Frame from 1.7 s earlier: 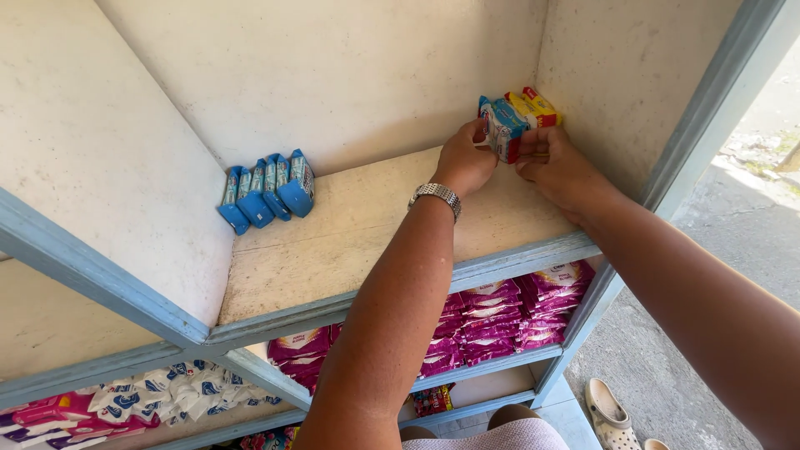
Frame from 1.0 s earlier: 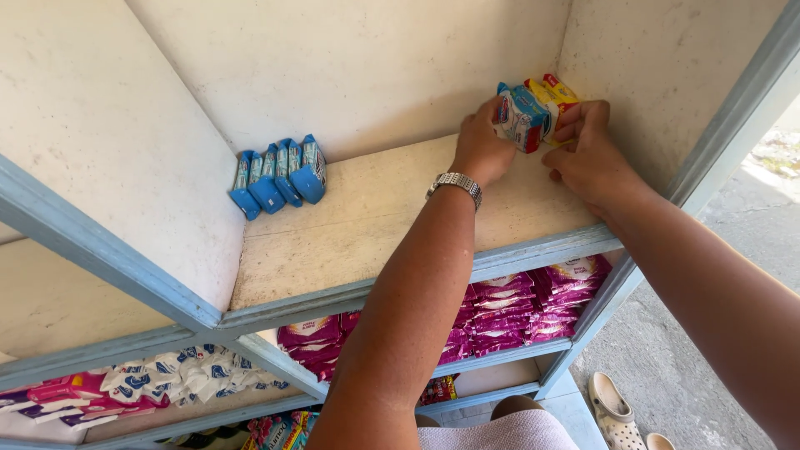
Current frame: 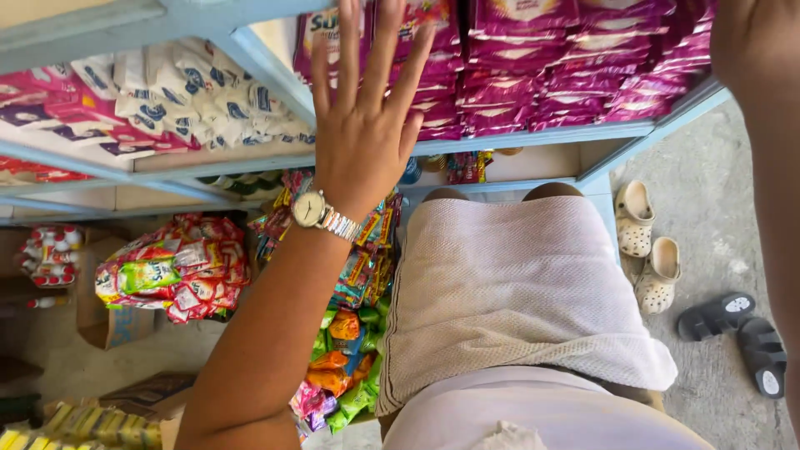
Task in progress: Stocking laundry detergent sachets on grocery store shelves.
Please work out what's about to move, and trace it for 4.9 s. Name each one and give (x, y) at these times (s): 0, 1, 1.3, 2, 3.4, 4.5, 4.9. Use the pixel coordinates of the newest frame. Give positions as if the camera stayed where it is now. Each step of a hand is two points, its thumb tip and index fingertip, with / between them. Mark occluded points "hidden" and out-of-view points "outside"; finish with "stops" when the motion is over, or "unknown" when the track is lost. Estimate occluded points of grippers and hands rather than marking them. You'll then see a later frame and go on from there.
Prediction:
green twin detergent pack: hidden hidden hidden hidden (293, 313) (381, 265) (402, 260)
left hand: (423, 114)/(433, 32) (329, 321)/(316, 306) (346, 325)/(331, 304) (382, 337)/(357, 313) (310, 305)/(289, 307) (338, 247)/(349, 232) (347, 258)/(353, 235)

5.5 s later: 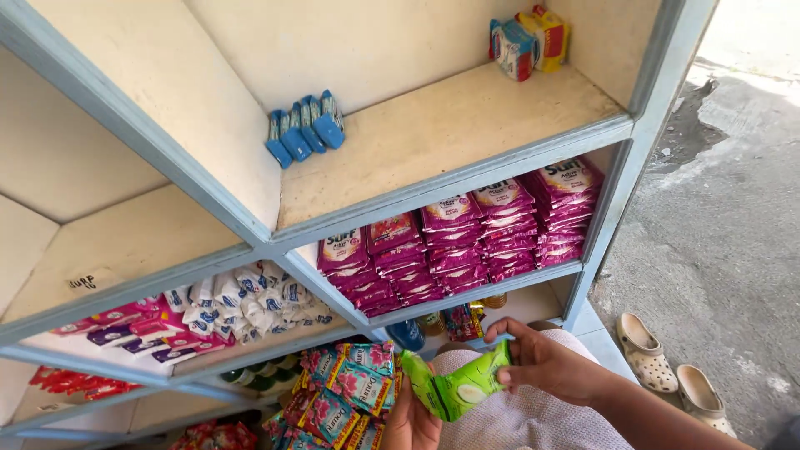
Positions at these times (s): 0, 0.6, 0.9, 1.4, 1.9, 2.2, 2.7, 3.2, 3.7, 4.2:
green twin detergent pack: (452, 385) (466, 359) (467, 346) (473, 267) (468, 127) (473, 109) (479, 97) (488, 95) (482, 90) (478, 82)
left hand: (403, 384)/(414, 363) (434, 351)/(440, 324) (440, 344)/(433, 321) (454, 290)/(438, 252) (474, 168)/(440, 119) (479, 142)/(461, 112) (488, 129)/(461, 94) (497, 137)/(468, 96) (490, 140)/(465, 97) (483, 131)/(467, 91)
right hand: (499, 377)/(485, 347) (489, 342)/(477, 326) (492, 341)/(474, 317) (492, 267)/(478, 223) (485, 120)/(476, 90) (488, 103)/(478, 87) (499, 123)/(497, 95) (504, 123)/(512, 92) (501, 125)/(503, 102) (494, 129)/(498, 103)

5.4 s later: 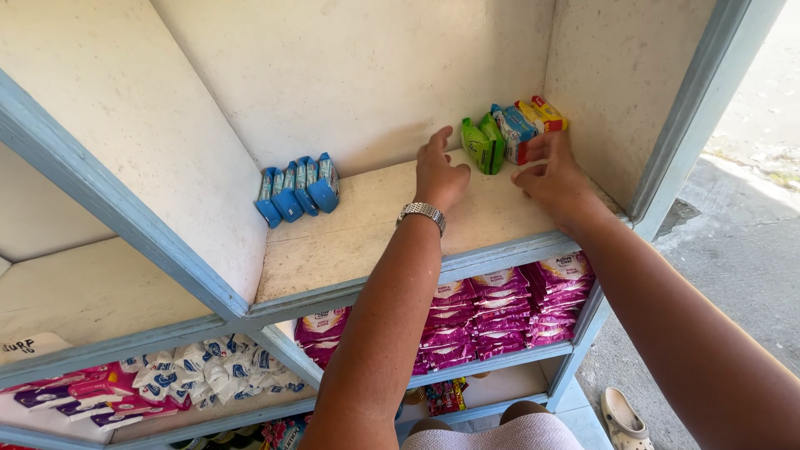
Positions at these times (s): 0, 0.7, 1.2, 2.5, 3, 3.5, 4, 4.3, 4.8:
left hand: (461, 170)/(448, 127) (432, 187)/(437, 146) outside/(420, 428) outside outside outside outside outside outside
right hand: (512, 179)/(523, 149) (495, 226)/(499, 209) (507, 442)/(498, 391) (608, 430)/(619, 407) (543, 423)/(544, 399) outside/(497, 431) outside/(498, 432) outside/(498, 432) outside

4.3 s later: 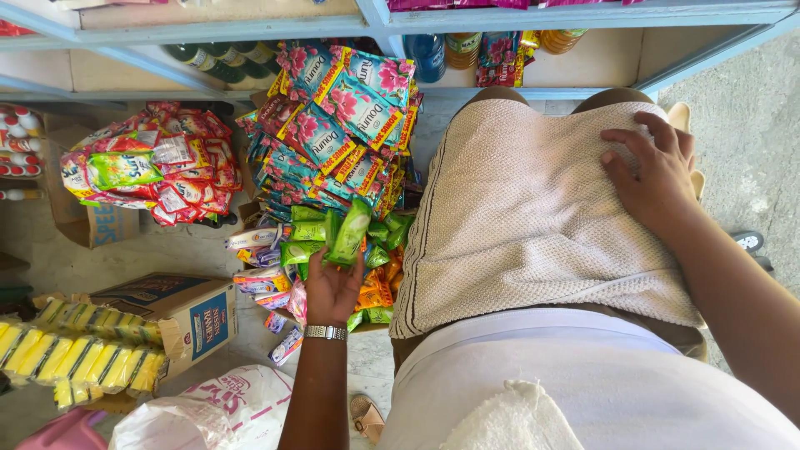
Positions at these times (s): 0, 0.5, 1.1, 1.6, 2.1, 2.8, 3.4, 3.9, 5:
green twin detergent pack: (348, 233) (451, 205) (541, 196) (558, 207) (754, 13) outside outside outside outside
left hand: (323, 248)/(343, 240) (437, 237)/(448, 200) (532, 238)/(534, 198) (528, 254)/(535, 182) (682, 107)/outside outside outside outside outside
right hand: (604, 164)/(604, 139) (524, 205)/(507, 175) (566, 212)/(556, 167) (592, 230)/(576, 176) (764, 57)/(774, 1) outside outside outside outside

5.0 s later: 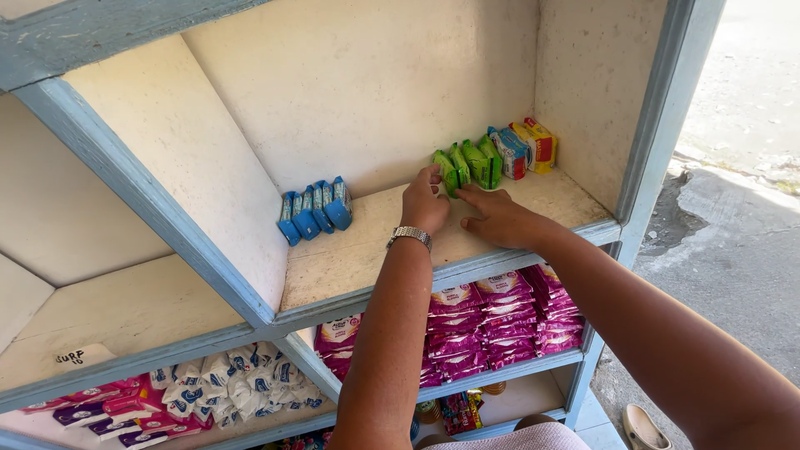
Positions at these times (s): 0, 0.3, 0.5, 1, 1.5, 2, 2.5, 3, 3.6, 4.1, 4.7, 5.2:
left hand: (443, 197)/(438, 167) (443, 198)/(443, 170) (442, 201)/(444, 170) (440, 205)/(445, 170) (442, 207)/(441, 170) (439, 207)/(437, 167) (420, 221)/(412, 184) (430, 407)/(414, 363) outside outside outside outside
right hand: (462, 225)/(457, 191) (462, 228)/(460, 190) (460, 232)/(458, 193) (458, 237)/(453, 205) (456, 239)/(452, 213) (457, 233)/(460, 224) (460, 216)/(473, 219) (496, 364)/(484, 325) (562, 445)/(552, 412) (594, 418)/(586, 426) outside/(491, 443) outside/(488, 444)

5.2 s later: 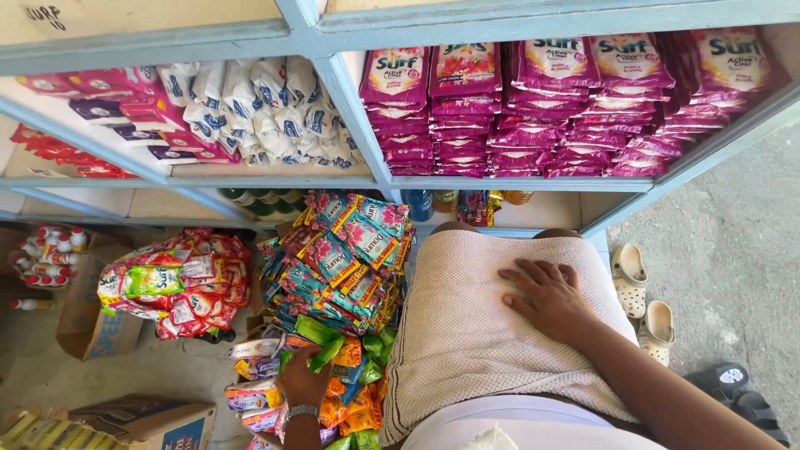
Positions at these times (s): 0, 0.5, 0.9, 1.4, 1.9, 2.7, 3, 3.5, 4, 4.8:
green twin detergent pack: (320, 341) (287, 347) (310, 321) (418, 297) (514, 322) (528, 300) (541, 276) outside outside outside
left hand: (330, 364)/(318, 350) (262, 348)/(278, 340) (284, 318)/(305, 315) (386, 287)/(406, 279) (490, 298)/(494, 284) (514, 295)/(505, 286) (526, 298)/(511, 269) (619, 46)/outside outside outside
right hand: (506, 300)/(502, 272) (506, 312)/(501, 281) (508, 316)/(502, 285) (512, 299)/(500, 285) (528, 297)/(504, 280) (540, 296)/(533, 280) (562, 296)/(558, 251) outside outside outside

